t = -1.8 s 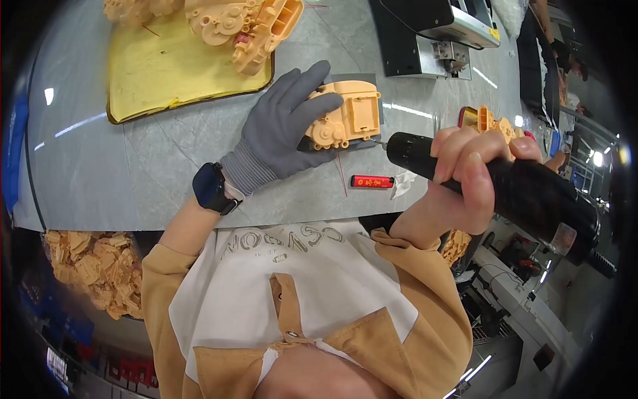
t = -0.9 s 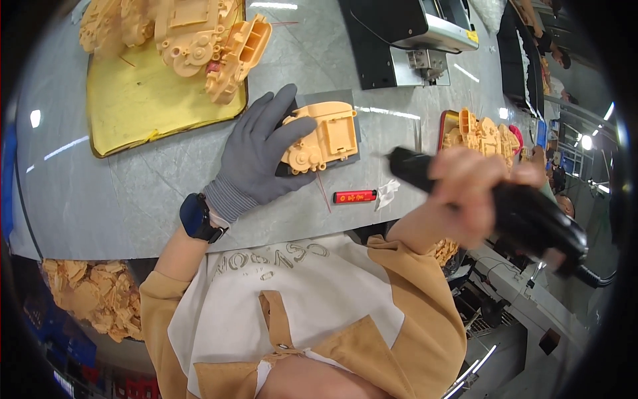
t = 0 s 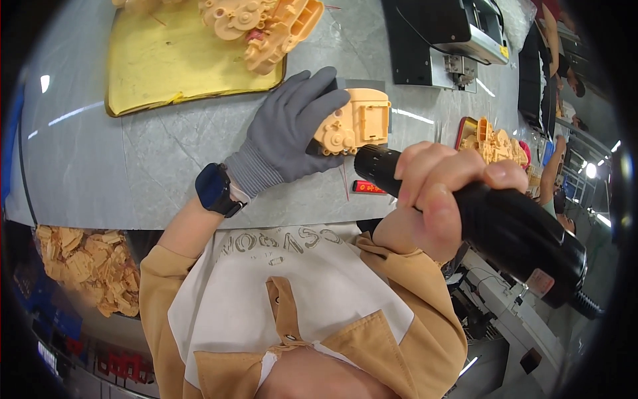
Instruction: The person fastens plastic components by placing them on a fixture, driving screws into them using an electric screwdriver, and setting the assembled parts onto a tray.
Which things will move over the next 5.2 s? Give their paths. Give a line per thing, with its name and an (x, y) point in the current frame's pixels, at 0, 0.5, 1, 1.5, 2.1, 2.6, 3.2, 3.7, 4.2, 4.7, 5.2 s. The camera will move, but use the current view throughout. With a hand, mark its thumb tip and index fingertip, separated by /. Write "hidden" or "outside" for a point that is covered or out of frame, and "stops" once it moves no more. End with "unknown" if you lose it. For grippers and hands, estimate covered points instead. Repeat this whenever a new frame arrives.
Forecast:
black electric screwdriver: (478, 214) (467, 206) (460, 225) (406, 213) (530, 217) (515, 158) (533, 106) (498, 144) (487, 113) (501, 132) (522, 219)
left hand: (333, 154)/(344, 91) (330, 157)/(348, 91) (323, 153)/(343, 94) (335, 151)/(348, 91) (336, 152)/(343, 94) (336, 149)/(340, 88) (332, 153)/(333, 88) (336, 153)/(340, 86) (338, 154)/(340, 85) (334, 156)/(340, 87) (458, 26)/(471, 5)
right hand: (435, 207)/(505, 167) (415, 190)/(476, 147) (373, 192)/(448, 165) (382, 205)/(435, 170) (538, 207)/(577, 200) (507, 119)/(536, 114) (521, 77)/(543, 81) (477, 117)/(534, 74) (438, 71)/(484, 32) (413, 82)/(473, 58) (531, 209)/(549, 202)

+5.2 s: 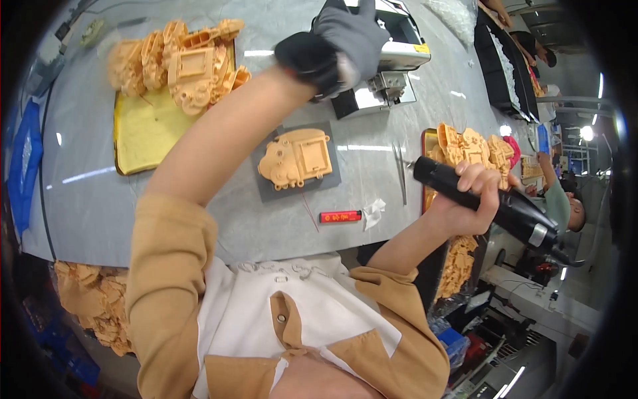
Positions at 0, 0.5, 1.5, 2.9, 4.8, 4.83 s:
black electric screwdriver: (488, 202) (467, 80) (462, 172) (461, 196) (384, 180) (381, 178)
orange plastic gearbox housing: (295, 158) (295, 158) (266, 169) hidden hidden hidden
orange plastic gearbox housing: (195, 78) (195, 78) (195, 78) (299, 157) (287, 153) (287, 152)
left hand: (366, 47)/(375, 22) (349, 178)/(386, 89) (282, 205)/(231, 136) (288, 192)/(302, 153) (284, 185)/(272, 142) (284, 184)/(273, 142)
right hand: (493, 188)/(515, 172) (433, 60)/(454, 56) (487, 165)/(495, 151) (474, 190)/(487, 170) (359, 160)/(416, 116) (356, 159)/(413, 116)

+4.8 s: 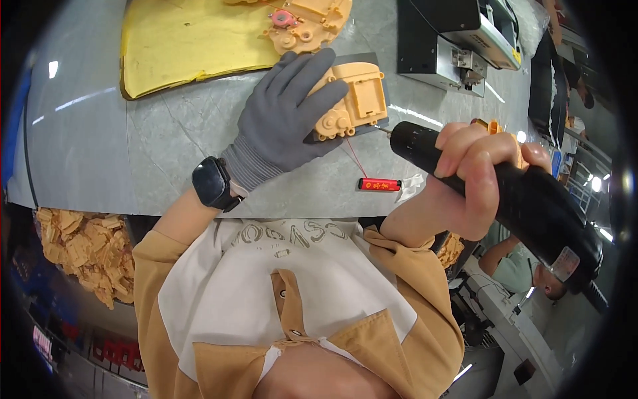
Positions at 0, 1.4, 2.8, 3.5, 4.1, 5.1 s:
black electric screwdriver: (498, 190) (548, 119) (469, 212) (539, 176) (530, 188) (477, 79)
orange plastic gearbox housing: (349, 100) (362, 114) (359, 111) (357, 107) (353, 103) (343, 106)
left hand: (333, 135)/(342, 84) (338, 149)/(357, 101) (338, 145)/(353, 92) (339, 136)/(339, 85) (338, 136)/(333, 81) (343, 140)/(335, 72)
right hand: (486, 160)/(543, 142) (531, 82)/(558, 91) (385, 158)/(475, 148) (534, 133)/(559, 139) (525, 146)/(564, 143) (415, 35)/outside

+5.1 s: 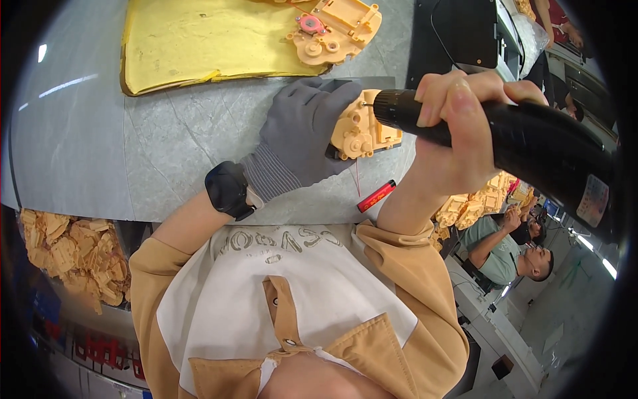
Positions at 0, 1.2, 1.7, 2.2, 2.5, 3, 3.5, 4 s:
black electric screwdriver: (503, 140) (504, 253) (495, 233) (492, 230) (492, 232) (488, 226) (506, 207) (541, 150)
orange plastic gearbox housing: (366, 125) (92, 162) hidden hidden hidden hidden hidden hidden
orange plastic gearbox housing: (336, 32) (336, 32) (336, 32) (393, 151) (380, 137) (375, 155) (381, 137) (354, 133)
left hand: (352, 152)/(358, 88) (82, 215)/(68, 195) (340, 89)/outside (383, 160)/(399, 111) (383, 133)/(402, 96) (376, 141)/(405, 127) (373, 165)/(395, 120) (340, 164)/(360, 100)
right hand: (463, 89)/(511, 62) (520, 268)/(543, 259) (511, 237)/(532, 224) (505, 231)/(524, 219) (503, 232)/(521, 219) (500, 223)/(520, 208) (526, 205)/(516, 205) (537, 117)/(555, 125)

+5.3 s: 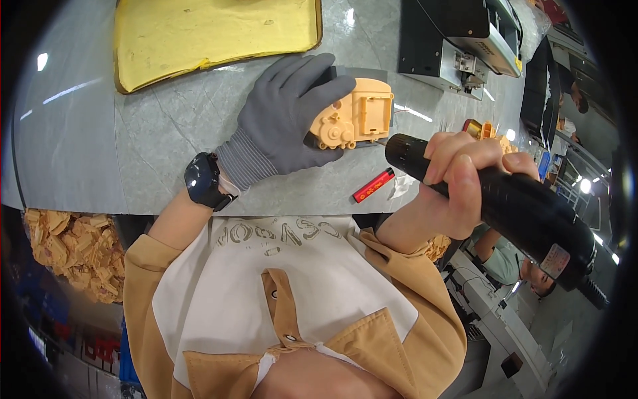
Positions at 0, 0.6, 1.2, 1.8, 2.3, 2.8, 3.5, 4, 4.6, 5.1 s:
black electric screwdriver: (493, 202) (543, 198) (494, 236) (460, 230) (448, 221) (534, 211) (518, 214) (510, 143) (513, 136) (514, 133)
orange plastic gearbox housing: (352, 113) (351, 115) (358, 111) (357, 113) (363, 113) (375, 111) (363, 116) stops
left hand: (332, 142)/(350, 78) (334, 147)/(349, 84) (335, 142)/(351, 76) (323, 139)/(352, 76) (338, 143)/(359, 80) (353, 137)/(385, 81) (345, 149)/(348, 83) (348, 149)/(345, 85) stops
right hand: (470, 167)/(520, 146) (555, 170)/(580, 176) (482, 239)/(549, 220) (423, 207)/(496, 183) (411, 192)/(488, 170) (550, 197)/(551, 194) (518, 201)/(568, 179) (495, 110)/(540, 72) (494, 95)/(539, 67) (482, 81)/(542, 65)

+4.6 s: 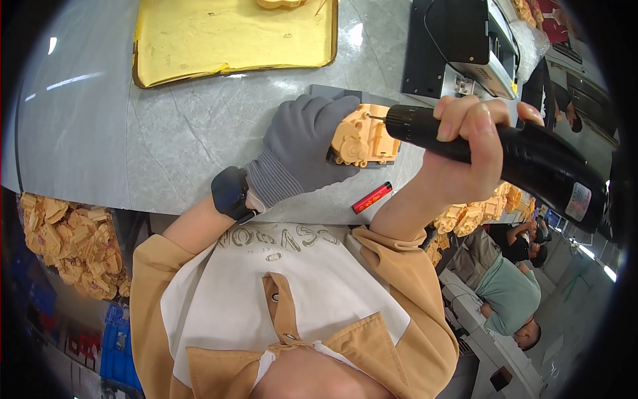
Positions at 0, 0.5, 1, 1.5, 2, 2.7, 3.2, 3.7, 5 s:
black electric screwdriver: (503, 152) (504, 149) (503, 146) (493, 139) (490, 160) (501, 178) (500, 165) (469, 165) (468, 179)
orange plastic gearbox housing: (365, 135) (366, 134) (366, 133) (365, 136) (363, 131) (377, 88) (65, 277) hidden hidden
orange plastic gearbox housing: hidden hidden hidden hidden hidden outside outside outside (384, 144)
left hand: (350, 158)/(353, 104) (351, 160)/(353, 102) (352, 158)/(354, 102) (352, 164)/(355, 102) (366, 157)/(363, 99) (355, 88)/(330, 50) (71, 276)/(73, 288) outside (364, 156)/(416, 130)
right hand: (488, 117)/(529, 92) (479, 105)/(532, 90) (472, 100)/(516, 94) (456, 97)/(505, 67) (432, 94)/(494, 94) (540, 196)/(534, 196) (536, 176)/(534, 142) (466, 144)/(488, 144) (460, 152)/(486, 154)

